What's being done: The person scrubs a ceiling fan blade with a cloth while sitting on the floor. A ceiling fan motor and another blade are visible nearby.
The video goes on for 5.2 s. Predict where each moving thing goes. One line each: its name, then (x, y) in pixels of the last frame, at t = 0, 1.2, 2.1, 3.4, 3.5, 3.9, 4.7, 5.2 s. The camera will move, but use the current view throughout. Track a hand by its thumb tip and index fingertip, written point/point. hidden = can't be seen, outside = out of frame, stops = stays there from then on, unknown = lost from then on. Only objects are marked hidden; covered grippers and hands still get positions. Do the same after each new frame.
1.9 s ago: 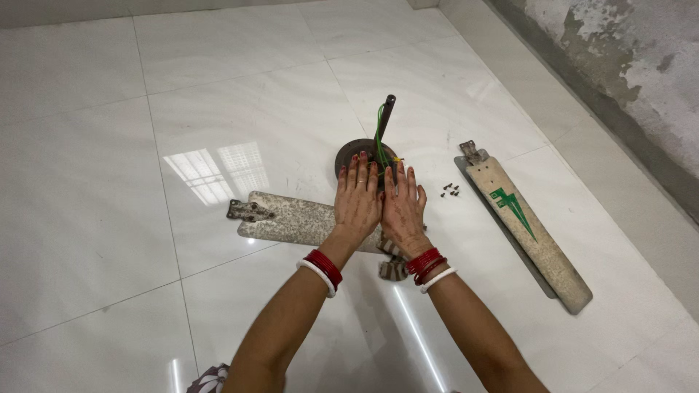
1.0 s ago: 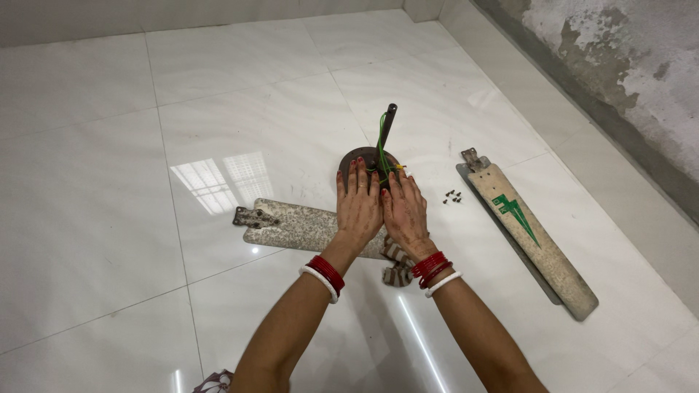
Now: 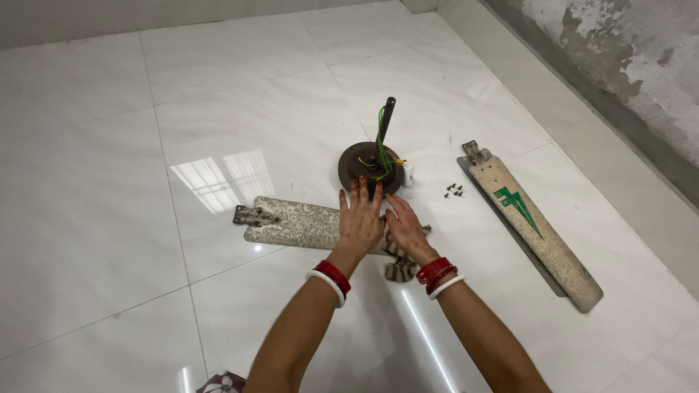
striped brown cloth: (400, 262) (383, 236) (358, 230) (324, 214) (301, 218) (278, 207) (252, 199) (238, 199)
left hand: (383, 216)/(377, 183) (373, 282)/(365, 247) (351, 281)/(339, 241) (303, 258)/(290, 238) (302, 263)/(291, 240) (298, 258)/(285, 240) (282, 250)/(260, 232) (280, 256)/(258, 244)
right hand: (388, 211)/(389, 194) (385, 256)/(385, 234) (362, 253)/(358, 232) (326, 239)/(328, 214) (316, 245)/(304, 223) (288, 235)/(282, 216) (257, 226)/(254, 207) (248, 222)/(241, 204)

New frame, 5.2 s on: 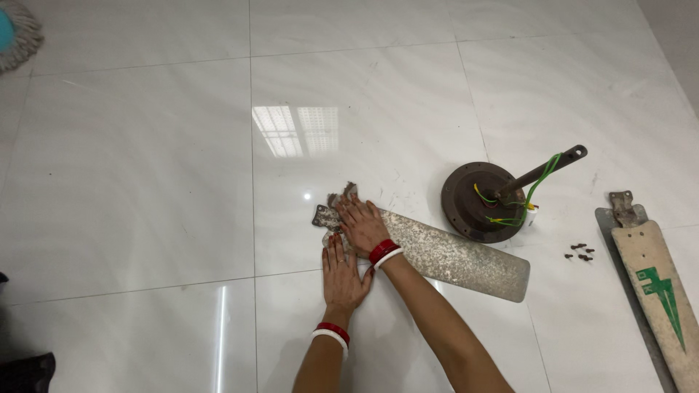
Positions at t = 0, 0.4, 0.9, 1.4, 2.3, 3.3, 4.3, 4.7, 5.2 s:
striped brown cloth: (343, 203) (362, 206) (379, 218) (330, 212) (413, 231) (454, 252) (495, 266) stops
left hand: (370, 270)/(349, 247) (368, 263)/(344, 238) (371, 265)/(346, 239) (370, 268)/(337, 238) (368, 267)/(346, 239) (431, 269)/(435, 241) (452, 279)/(450, 249) stops
right hand: (344, 223)/(339, 200) (362, 225)/(357, 206) (378, 246)/(380, 224) (345, 241)/(332, 219) (419, 256)/(411, 235) (467, 274)/(467, 248) (476, 289)/(489, 268) (480, 289)/(495, 265) (494, 288)/(505, 265)

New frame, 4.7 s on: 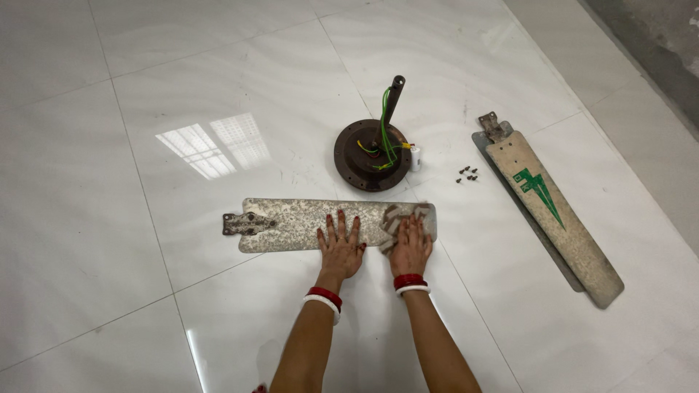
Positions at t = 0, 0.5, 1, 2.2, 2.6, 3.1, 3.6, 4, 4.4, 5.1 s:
striped brown cloth: (402, 222) (405, 220) (387, 219) (371, 215) (341, 213) (318, 222) (258, 209) (257, 214) (273, 238) (300, 223)
left hand: (364, 244)/(356, 217) (364, 243)/(357, 216) (364, 244)/(358, 217) (313, 242)/(305, 216) (312, 244)/(306, 219) (291, 249)/(245, 233) (288, 255)/(243, 237) (287, 257)/(244, 237) (257, 267)/(237, 233) (293, 238)/(275, 223)
right hand: (394, 247)/(400, 221) (406, 242)/(409, 218) (386, 237)/(393, 215) (359, 238)/(372, 215) (336, 232)/(345, 212) (321, 242)/(320, 216) (257, 235)/(258, 210) (261, 236)/(259, 211) (272, 263)/(275, 235) (305, 259)/(294, 229)

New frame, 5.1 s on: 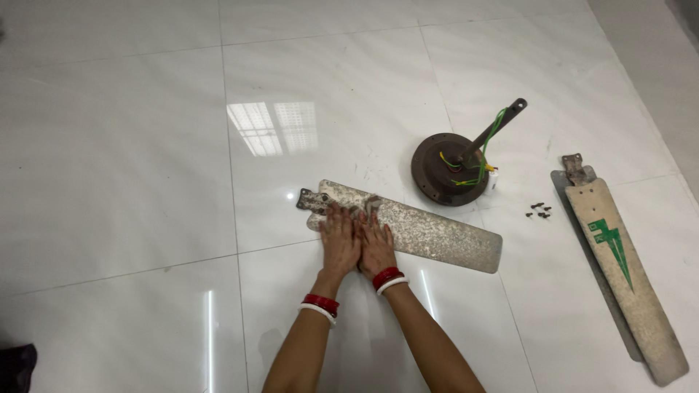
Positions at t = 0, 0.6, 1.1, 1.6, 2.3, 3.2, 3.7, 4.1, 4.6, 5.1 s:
striped brown cloth: (367, 212) (403, 221) (428, 221) (451, 227) (449, 220) (415, 214) (381, 207) (329, 186) (326, 185) (368, 195)
speckled fan blade: (401, 227) (405, 223) (391, 217) (394, 216) (393, 216) (391, 216) (392, 221) (394, 223) (395, 224) (405, 228)
left hand: (359, 225)/(343, 207) (389, 227)/(371, 204) (419, 244)/(418, 217) (430, 247)/(422, 219) (430, 247)/(423, 217) (386, 231)/(366, 207) (385, 240)/(366, 215) (385, 240)/(367, 220) (385, 238)/(367, 221) (324, 223)/(322, 203)
right hand: (364, 247)/(360, 217) (403, 242)/(409, 214) (426, 245)/(428, 224) (442, 246)/(452, 224) (439, 237)/(457, 214) (404, 237)/(424, 213) (383, 233)/(376, 207) (335, 213)/(327, 187) (333, 215)/(325, 188) (364, 217)/(369, 191)

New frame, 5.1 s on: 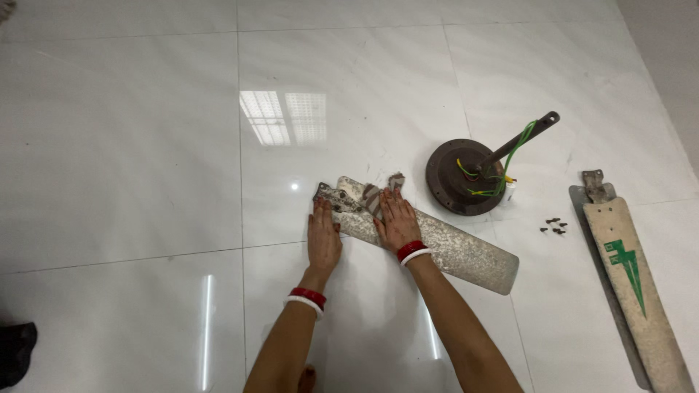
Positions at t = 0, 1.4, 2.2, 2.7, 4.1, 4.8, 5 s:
striped brown cloth: (380, 196) (458, 232) (501, 263) (504, 262) (407, 218) (331, 211) (360, 210)
left hand: (333, 223)/(333, 202) (401, 249)/(390, 218) (399, 246)/(389, 216) (450, 279)/(447, 246) (377, 262)/(370, 236) (346, 256)/(324, 233) (343, 249)/(320, 228)
right hand: (374, 219)/(382, 192) (433, 245)/(454, 228) (473, 279)/(494, 264) (471, 271)/(492, 259) (397, 240)/(403, 217) (344, 247)/(325, 222) (365, 242)/(357, 216)

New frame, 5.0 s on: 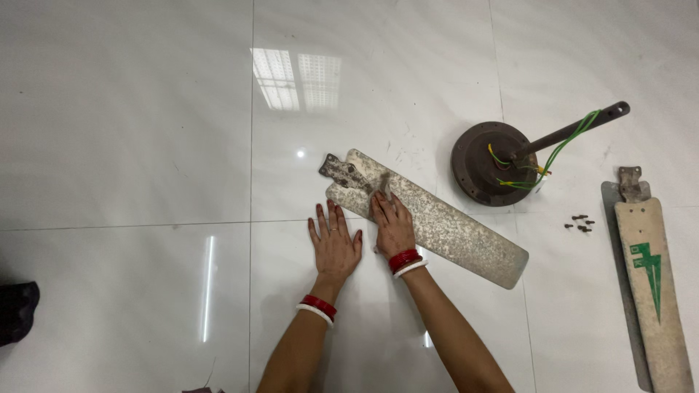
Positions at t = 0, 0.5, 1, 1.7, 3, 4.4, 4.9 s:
striped brown cloth: (380, 192) (376, 193) (360, 160) (373, 167) (430, 215) (484, 226) (481, 224)
left hand: (360, 232)/(337, 208) (370, 210)/(349, 184) (369, 213)/(344, 183) (368, 215)/(344, 186) (424, 251)/(419, 219) (461, 268)/(460, 231) (463, 272)/(461, 232)
right hand: (382, 226)/(376, 198) (385, 224)/(373, 204) (369, 179)/(348, 163) (374, 196)/(361, 170) (433, 246)/(429, 219) (477, 260)/(480, 230) (465, 266)/(474, 229)

